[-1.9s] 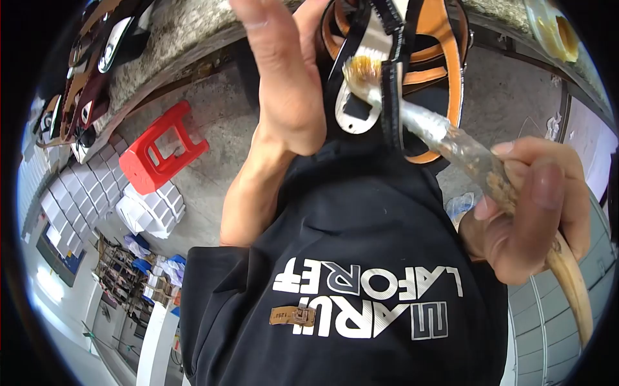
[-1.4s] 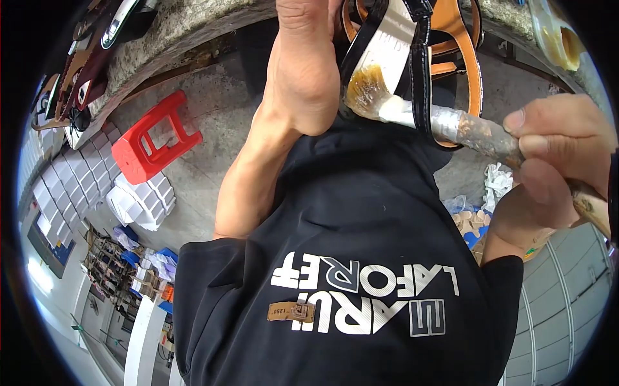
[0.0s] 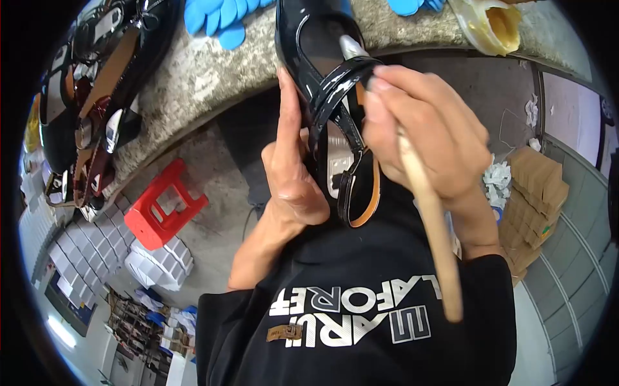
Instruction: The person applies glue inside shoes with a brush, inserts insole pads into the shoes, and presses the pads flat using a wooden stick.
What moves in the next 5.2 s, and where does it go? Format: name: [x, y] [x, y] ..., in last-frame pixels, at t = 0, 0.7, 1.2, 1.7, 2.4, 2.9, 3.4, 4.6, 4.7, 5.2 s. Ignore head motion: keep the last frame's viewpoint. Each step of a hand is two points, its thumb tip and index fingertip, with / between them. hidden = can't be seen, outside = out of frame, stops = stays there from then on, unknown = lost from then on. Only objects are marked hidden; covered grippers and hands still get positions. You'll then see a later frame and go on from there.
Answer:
black double-strap slingback shoe: [331, 87] [333, 121] [337, 121] [317, 67] [309, 98] [323, 122] [324, 112] [323, 78] [323, 75] [324, 72]
wooden-handled glue brush: [408, 159] [425, 222] [422, 244] outside [426, 50] [356, 119] [353, 111] [334, 140] [336, 138] [341, 131]
blue insole pad: [411, 5] [411, 5] [411, 5] [411, 5] [337, 147] [323, 147] [325, 126] [325, 105] [324, 102] [324, 98]
left hand: [276, 201]/[292, 74] [220, 188]/[289, 91] [225, 179]/[292, 86] [240, 111]/[314, 84] [248, 114]/[334, 107] [258, 116]/[333, 106] [335, 166]/[334, 124] [330, 171]/[330, 112] [330, 169]/[330, 113] [333, 167]/[333, 119]
right hand: [372, 94]/[385, 91] [457, 245]/[453, 215] [441, 227]/[433, 207] outside [355, 136]/[352, 67] [357, 109]/[360, 96] [344, 102]/[350, 103] [344, 127]/[335, 106] [343, 124]/[335, 104] [350, 117]/[339, 94]

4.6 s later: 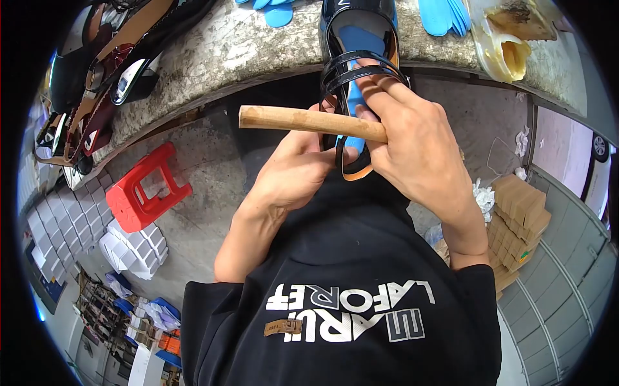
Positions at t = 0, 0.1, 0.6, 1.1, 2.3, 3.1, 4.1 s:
black double-strap slingback shoe: [360, 72] [359, 70] [360, 67] [379, 59] [371, 76] [370, 105] [275, 10]
wooden-handled glue brush: [363, 128] [366, 127] [372, 121] [594, 163] [446, 133] [461, 138] [566, 82]
blue insole pad: [356, 96] [356, 94] [357, 91] [384, 87] [373, 95] [368, 110] [322, 39]
left hand: [351, 158]/[358, 105] [351, 157]/[358, 106] [355, 155]/[359, 112] [330, 132]/[363, 115] [281, 90]/[358, 63] [237, 81]/[332, 79] [140, 153]/[221, 38]
right hand: [374, 117]/[369, 98] [375, 115]/[370, 96] [382, 110]/[376, 88] [574, 124]/[564, 114] [410, 78]/[423, 82] [416, 122]/[411, 119] [568, 84]/[556, 82]

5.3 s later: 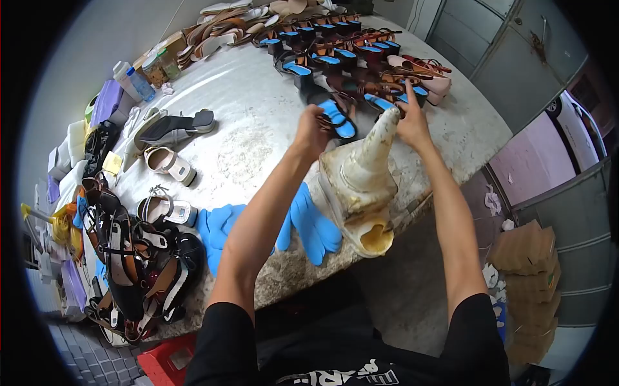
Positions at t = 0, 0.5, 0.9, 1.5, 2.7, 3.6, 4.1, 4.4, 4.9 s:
black double-strap slingback shoe: [324, 108] [348, 115] [340, 110] stops
blue insole pad: [332, 116] [354, 122] stops
black single-strap slingback shoe: [123, 265] [123, 265] [123, 265] [179, 303] [241, 260] [241, 260] [241, 262] [236, 260] [233, 262]
left hand: [321, 108]/[332, 109] [327, 111]/[332, 109] [137, 313]/[127, 304] [129, 314]/[128, 299] [109, 372]/[93, 352] [141, 348]/[106, 341] [287, 297]/[239, 280] [280, 300]/[238, 281] [280, 303]/[229, 282]
right hand: [385, 116]/[413, 80] [393, 117]/[407, 92] [444, 245]/[445, 240] [332, 357]/[318, 298] outside [299, 339]/[290, 336] [280, 303]/[270, 299] stops

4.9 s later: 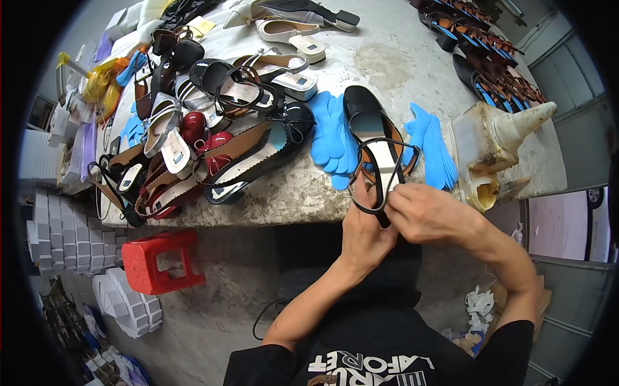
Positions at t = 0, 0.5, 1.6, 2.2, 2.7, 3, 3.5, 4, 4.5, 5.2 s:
wooden-handled glue brush: [513, 186] [513, 186] [513, 186] [513, 186] [537, 215] [548, 242] [546, 228] [510, 311] [419, 236] [430, 244]
black single-strap slingback shoe: [372, 150] [382, 151] [380, 150] [374, 207] [363, 210] [364, 210] [370, 212] [395, 220] [385, 217] [387, 217]
left hand: [395, 217]/[362, 168] [405, 215]/[364, 170] [399, 213]/[363, 166] [385, 285]/[345, 229] [308, 233]/[360, 218] [327, 235]/[350, 220] [323, 235]/[364, 220] [371, 255]/[382, 228] [365, 247]/[362, 210] [353, 246]/[369, 224]
right hand: [402, 220]/[398, 210] [423, 212]/[422, 205] [442, 246]/[446, 249] [497, 247]/[493, 251] [547, 210]/[537, 208] [548, 231]/[535, 224] [560, 231]/[548, 224] [540, 316]/[533, 309] [419, 223]/[420, 227] [420, 228]/[425, 235]

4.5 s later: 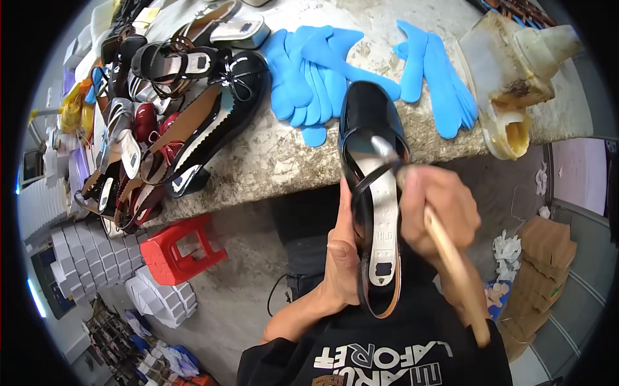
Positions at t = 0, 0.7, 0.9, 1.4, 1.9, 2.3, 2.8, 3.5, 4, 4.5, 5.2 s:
wooden-handled glue brush: [426, 212] [444, 221] [453, 234] [437, 287] [432, 302] [452, 285] [439, 260] [450, 258] [452, 266] [569, 287] [466, 154]
black single-strap slingback shoe: [372, 183] [378, 182] [381, 185] [382, 193] [377, 198] [381, 202] [390, 185] [387, 185] [386, 192] [379, 190] [375, 191]
left hand: [332, 246]/[345, 172] [315, 244]/[361, 187] [319, 244]/[364, 189] [312, 243]/[347, 168] [301, 238]/[366, 182] [319, 248]/[368, 169] [350, 254]/[352, 170] [366, 273]/[353, 184] [346, 257]/[373, 193] [302, 225]/[366, 175] [306, 218]/[371, 179]
right hand: [425, 191]/[428, 197] [428, 195]/[437, 207] [444, 213]/[451, 228] [455, 279]/[452, 282] [432, 303]/[446, 296] [442, 288]/[441, 279] [429, 266]/[441, 255] [448, 247]/[450, 241] [454, 299]/[461, 287] unknown

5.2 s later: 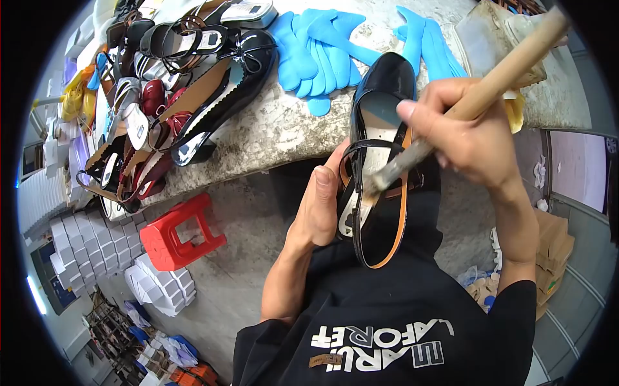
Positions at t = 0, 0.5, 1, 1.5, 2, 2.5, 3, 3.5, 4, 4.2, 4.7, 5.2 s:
wooden-handled glue brush: [459, 111] [481, 29] [479, 27] [407, 188] [413, 185] [421, 152] [393, 176] [589, 210] [593, 239] [574, 188] [463, 216] [460, 206]
black single-strap slingback shoe: [377, 150] [374, 145] [381, 148] [384, 143] [384, 140] [386, 142] [382, 141] [382, 139] [384, 141] [396, 144] [401, 140] [395, 145]
blue insole pad: [430, 48] [430, 48] outside [385, 201] [386, 191] [387, 180] [383, 165] [382, 170] [385, 168] [394, 176] [400, 173] [382, 169]
left hand: [313, 167]/[373, 143] [309, 177]/[368, 160] [337, 165]/[393, 171] [341, 177]/[381, 172] [386, 221]/[385, 196] [389, 224]/[386, 184] [387, 223]/[384, 189] [314, 154]/[387, 164] [318, 174]/[390, 161] [326, 175]/[384, 161] [343, 168]/[399, 164] [324, 166]/[381, 146]
right hand: [406, 108]/[433, 136] [493, 68]/[494, 64] [438, 28]/[446, 18] [392, 187]/[395, 173] [396, 179]/[400, 170] [415, 146]/[419, 130] [414, 171]/[398, 136] [590, 173]/[571, 160] [594, 192]/[582, 190] [586, 199]/[581, 195] [455, 183]/[458, 183] [440, 182]/[450, 184]

